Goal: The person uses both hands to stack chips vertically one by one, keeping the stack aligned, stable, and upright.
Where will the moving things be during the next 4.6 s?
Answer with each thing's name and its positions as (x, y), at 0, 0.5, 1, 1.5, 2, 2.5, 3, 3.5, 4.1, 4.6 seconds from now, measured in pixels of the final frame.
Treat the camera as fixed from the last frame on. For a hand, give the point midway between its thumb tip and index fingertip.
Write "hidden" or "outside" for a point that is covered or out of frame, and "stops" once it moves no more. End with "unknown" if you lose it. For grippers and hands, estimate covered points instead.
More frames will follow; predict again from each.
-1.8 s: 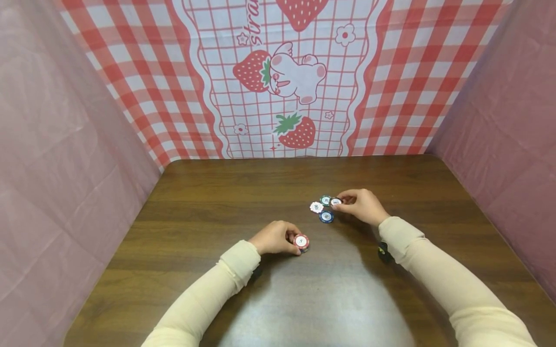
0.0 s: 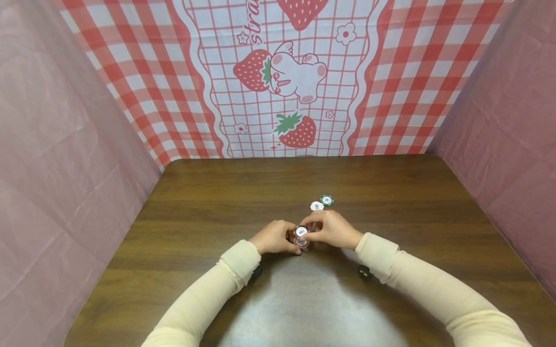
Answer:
right hand: (306, 232) (302, 240) (303, 240) (304, 241) (305, 242) (305, 241) (308, 226) (320, 205) (331, 206) (331, 211)

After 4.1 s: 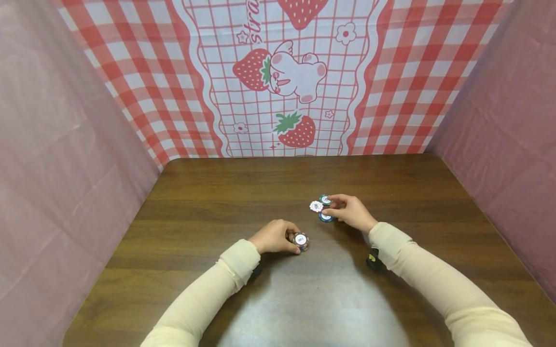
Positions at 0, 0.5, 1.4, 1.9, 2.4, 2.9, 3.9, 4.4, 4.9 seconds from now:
blue poker chip: (326, 217) (326, 217) (326, 216) (326, 216) (327, 216) (330, 204) (312, 214) (303, 226) (299, 234)
right hand: (330, 206) (330, 211) (330, 215) (330, 216) (331, 217) (334, 206) (316, 215) (307, 227) (303, 234)

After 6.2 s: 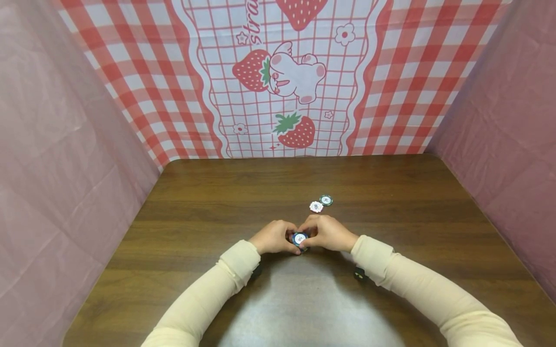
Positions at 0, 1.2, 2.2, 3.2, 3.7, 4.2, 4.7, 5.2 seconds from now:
right hand: (303, 240) (304, 240) (319, 203) (330, 197) stops

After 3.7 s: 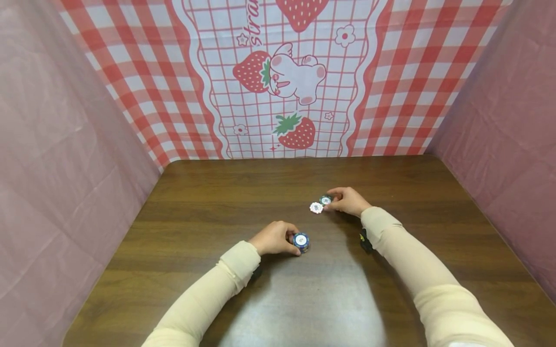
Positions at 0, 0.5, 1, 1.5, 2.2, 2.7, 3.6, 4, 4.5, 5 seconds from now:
green poker chip: (326, 200) (326, 201) (326, 201) (325, 201) (326, 201) (327, 200) (324, 193) (319, 199) (309, 214) (302, 227)
right hand: (330, 200) (330, 202) (331, 201) (330, 201) (332, 201) (333, 201) (330, 195) (325, 201) (315, 215) (307, 228)

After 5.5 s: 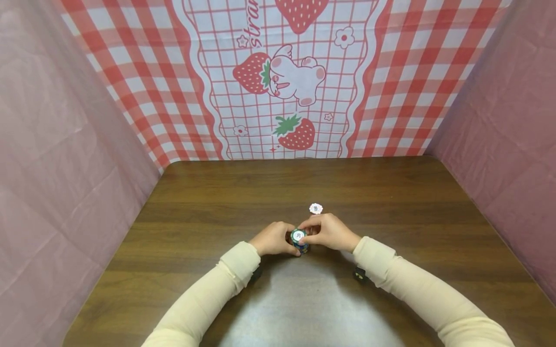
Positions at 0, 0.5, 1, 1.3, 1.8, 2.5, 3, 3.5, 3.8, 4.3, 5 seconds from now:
right hand: (303, 237) (302, 240) (302, 240) (303, 240) (304, 240) (308, 221) (315, 200) (319, 199) (321, 202) (320, 207) (319, 209)

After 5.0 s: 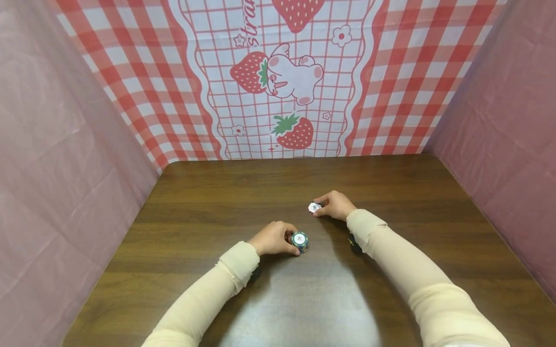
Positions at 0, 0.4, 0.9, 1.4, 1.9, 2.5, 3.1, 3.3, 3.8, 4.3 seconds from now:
white poker chip: (314, 207) (314, 208) (315, 208) (315, 202) (313, 198) (308, 204) (302, 217) (300, 223) (300, 235) (300, 238)
right hand: (318, 208) (318, 209) (318, 209) (319, 203) (316, 200) (312, 204) (306, 219) (305, 224) (304, 235) (303, 238)

